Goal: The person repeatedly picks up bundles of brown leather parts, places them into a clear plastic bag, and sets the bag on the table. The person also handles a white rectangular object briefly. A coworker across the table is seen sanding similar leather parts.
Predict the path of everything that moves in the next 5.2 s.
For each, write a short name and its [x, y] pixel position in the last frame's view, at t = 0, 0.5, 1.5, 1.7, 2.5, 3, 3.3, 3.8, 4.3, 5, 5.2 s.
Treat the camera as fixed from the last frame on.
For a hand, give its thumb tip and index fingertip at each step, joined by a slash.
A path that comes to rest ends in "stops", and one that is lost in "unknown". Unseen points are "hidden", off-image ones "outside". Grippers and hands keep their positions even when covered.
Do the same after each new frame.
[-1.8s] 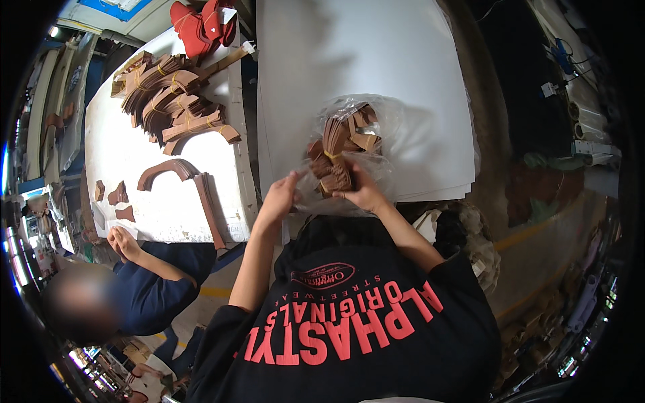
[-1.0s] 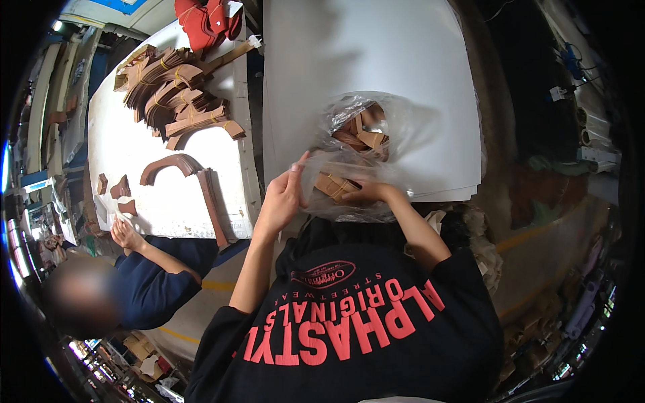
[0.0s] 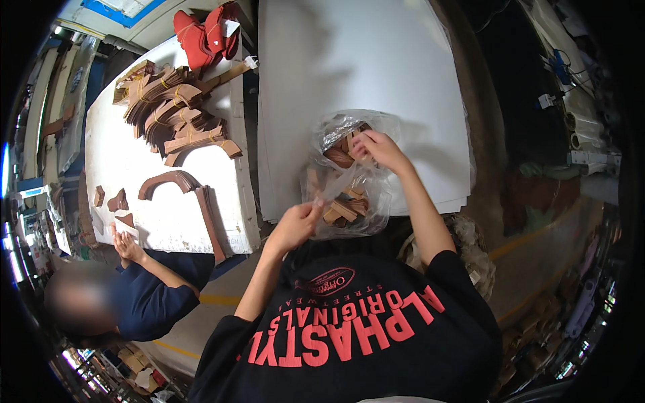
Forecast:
clear plastic packing bag: [348, 201] [333, 195] [339, 200] [340, 199] [340, 226] [340, 226] [340, 226] [340, 226] [340, 226] [325, 202] [333, 196]
long curved brown leather bundle: [346, 146] [344, 145] [366, 150] [369, 157] [322, 171] [275, 191] [284, 181] [310, 156] [310, 154] [394, 163] [395, 164]
left hand: [322, 201]/[319, 218] [315, 218]/[321, 221] [300, 203]/[304, 198] [299, 202]/[298, 181] [310, 181]/[300, 155] [293, 198]/[289, 164] [302, 183]/[301, 157] [317, 170]/[310, 149] [324, 185]/[304, 143] [325, 199]/[314, 192] [320, 204]/[321, 196]
right hand: [359, 147]/[355, 148] [355, 177]/[357, 149] [373, 162]/[368, 146] [388, 168]/[376, 146] [384, 170]/[352, 159] [355, 203]/[316, 167] [319, 191]/[319, 139] [328, 141]/[327, 132] [334, 134]/[322, 138] [445, 152]/[384, 122] [418, 164]/[398, 128]

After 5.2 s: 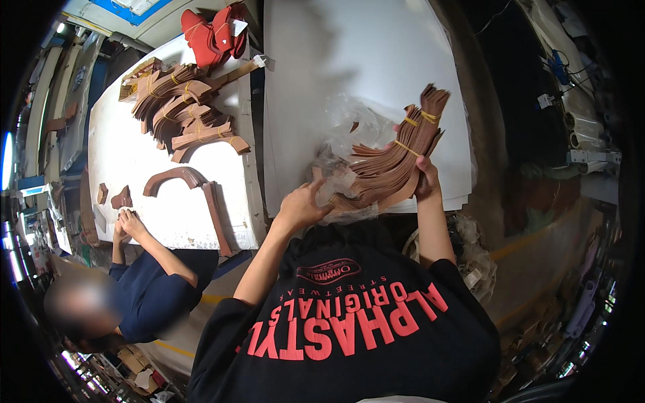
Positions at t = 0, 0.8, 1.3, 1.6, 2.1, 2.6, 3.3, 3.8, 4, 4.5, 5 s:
clear plastic packing bag: [340, 191] [345, 206] [354, 192] [357, 196] [353, 192] [356, 195] [350, 202] [348, 195] stops
crumpled clear plastic bag: [355, 123] [355, 123] [355, 123] [355, 123] [355, 123] [355, 123] [355, 123] [359, 133] [355, 133] [354, 138] [339, 136]
long curved brown leather bundle: [401, 156] [353, 166] [356, 188] [351, 191] [349, 190] [347, 195] [346, 189] stops
fanned brown leather bundle: hidden hidden hidden hidden hidden [344, 145] [344, 145] [344, 145] [344, 145] [344, 145] [318, 143]
left hand: [327, 201]/[327, 194] [318, 199]/[324, 153] [319, 196]/[322, 146] [323, 206]/[333, 152] [320, 207]/[327, 152] [306, 209]/[311, 157] [290, 228]/[297, 172] [287, 200]/[295, 175] [309, 165]/[305, 154] [312, 156]/[318, 149] [350, 171]/[363, 151]
right hand: [422, 158]/[402, 125] [362, 164]/[344, 159] [370, 201]/[368, 171] [366, 211]/[371, 188] [345, 193]/[345, 167] [360, 209]/[369, 190] [370, 204]/[360, 196] [341, 159]/[344, 152] [324, 159]/[322, 158] [360, 158]/[364, 159] [325, 153]/[321, 145]

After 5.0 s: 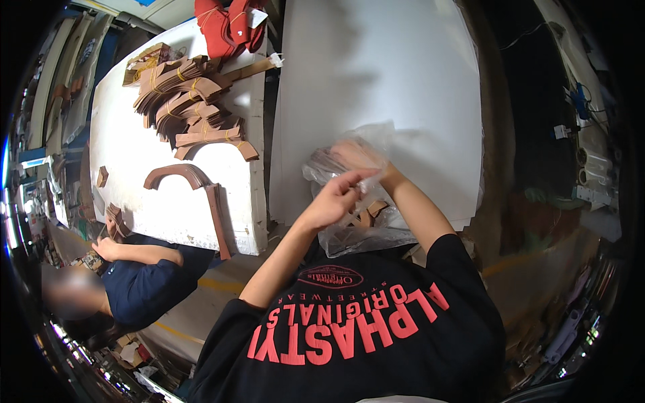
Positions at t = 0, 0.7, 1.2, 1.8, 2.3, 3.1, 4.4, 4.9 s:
crumpled clear plastic bag: [355, 156] [386, 176] [388, 184] [348, 212] [284, 248] [349, 305] [319, 198] [266, 197]
fanned brown leather bundle: [333, 161] [374, 173] [365, 209] [342, 309] [417, 308] [317, 369] [160, 251] [121, 262]
white rectangular tag: hidden hidden hidden hidden hidden hidden [244, 259] [218, 263]
left hand: [361, 193]/[378, 173] [392, 250]/[432, 234] [326, 194]/[307, 153] [232, 199]/[238, 194] [178, 262]/[175, 252] [356, 285]/[342, 257] [223, 236]/[222, 216] [204, 233]/[203, 197]
right hand: [337, 163]/[333, 152] [359, 181]/[355, 156] [365, 187]/[354, 154] [402, 265]/[375, 205] [441, 225]/[399, 228] [331, 261]/[308, 254] [349, 158]/[337, 138] [300, 199]/[269, 130]

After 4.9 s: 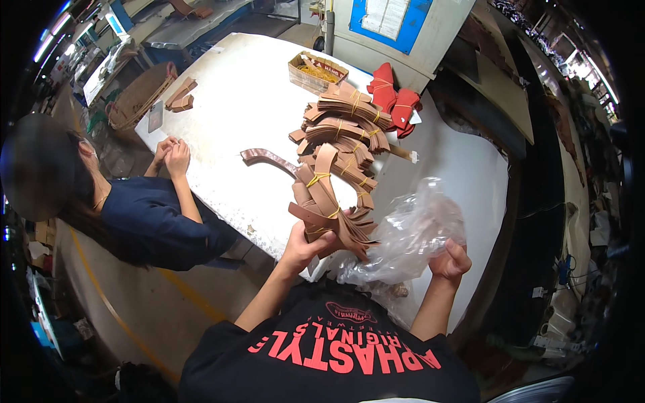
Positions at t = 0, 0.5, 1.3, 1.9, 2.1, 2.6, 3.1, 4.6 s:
crumpled clear plastic bag: [413, 237] [356, 226] [411, 81] [324, 67] [326, 68] [324, 59] [322, 71] [328, 70]
fanned brown leather bundle: [328, 205] [323, 224] [346, 225] [357, 238] [357, 238] [356, 237] [357, 239] [352, 232]
white rectangular tag: [313, 266] [319, 267] [325, 269] [326, 277] stops
left hand: [333, 235]/[336, 209] [304, 242]/[328, 218] [331, 237]/[359, 227] [343, 250]/[354, 247] [341, 252]/[351, 248] [339, 249]/[349, 245] [339, 250]/[349, 248] [339, 245]/[353, 243]
right hand: [452, 244]/[443, 203] [367, 233]/[359, 215] [436, 101]/[428, 86] [331, 87]/[330, 80] [321, 91]/[330, 89] [339, 73]/[325, 65] [333, 84]/[325, 79] [392, 191]/[383, 185]

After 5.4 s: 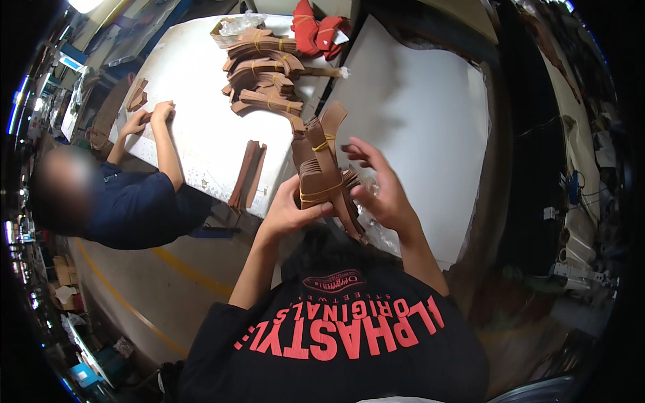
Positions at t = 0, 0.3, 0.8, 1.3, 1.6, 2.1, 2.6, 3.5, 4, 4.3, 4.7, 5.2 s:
clear plastic packing bag: [378, 230] [378, 230] [356, 208] [343, 207] [346, 204] [351, 210] [352, 207] [350, 204] [373, 204] [377, 208] [371, 211] [355, 209]
fanned brown leather bundle: [322, 173] [334, 184] [420, 211] [376, 214] [373, 236] [357, 198] [347, 205] [343, 206] [341, 203] [341, 203] [341, 203] hidden
wide tan leather bundle: [262, 42] [262, 42] [262, 42] [262, 42] [262, 42] [262, 42] [262, 42] [262, 42] [262, 42] [259, 42] [278, 26] [396, 163]
white rectangular tag: hidden hidden hidden [326, 251] [326, 249] [327, 258] [326, 247] [305, 247] [297, 240] hidden hidden hidden
left hand: [329, 204]/[328, 177] [342, 203]/[337, 188] [352, 223]/[345, 217] [333, 212]/[328, 210] [321, 207]/[323, 206] [333, 205]/[337, 199] [328, 193]/[330, 182] [306, 192]/[312, 184] [315, 196]/[320, 188] [331, 207]/[339, 199] [326, 201]/[335, 197] [317, 186]/[329, 183]
right hand: [352, 183]/[352, 148] [349, 218]/[349, 174] [433, 220]/[416, 206] [385, 245]/[378, 216] [377, 242]/[374, 243] [369, 183]/[353, 186] [344, 236]/[341, 215] [356, 212]/[367, 200] [324, 90]/[329, 53] [268, 58]/[273, 20] [278, 36]/[290, 15] [402, 157]/[378, 147]

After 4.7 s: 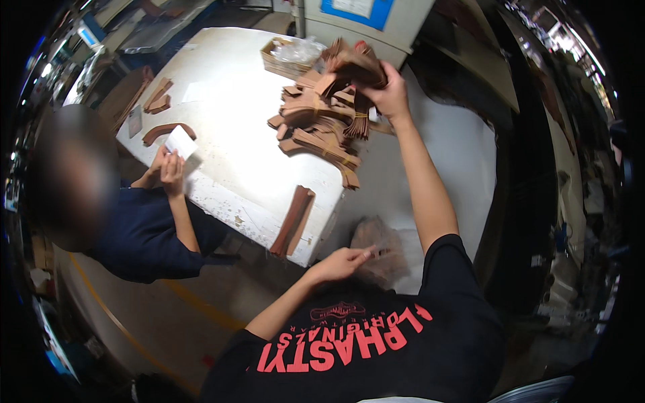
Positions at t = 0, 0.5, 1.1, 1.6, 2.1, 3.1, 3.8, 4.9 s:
clear plastic packing bag: [380, 254] [392, 255] [404, 261] [400, 257] [400, 254] [393, 254] [397, 258] [381, 253]
wide tan leather bundle: [355, 73] [432, 225] [404, 279] [406, 266] [404, 258] [395, 257] [393, 256] [381, 245]
left hand: [368, 255]/[372, 249] [363, 241]/[369, 237] [377, 251]/[375, 240] [387, 261]/[384, 246] [386, 265]/[390, 247] [377, 270]/[366, 243] [383, 270]/[376, 240] [363, 275]/[356, 277]
right hand: [354, 84]/[367, 64] [439, 220]/[418, 208] [405, 284]/[404, 291] [409, 251]/[400, 262] [407, 248]/[398, 252] [398, 258]/[386, 257] [398, 254]/[385, 254] [383, 257]/[403, 242]

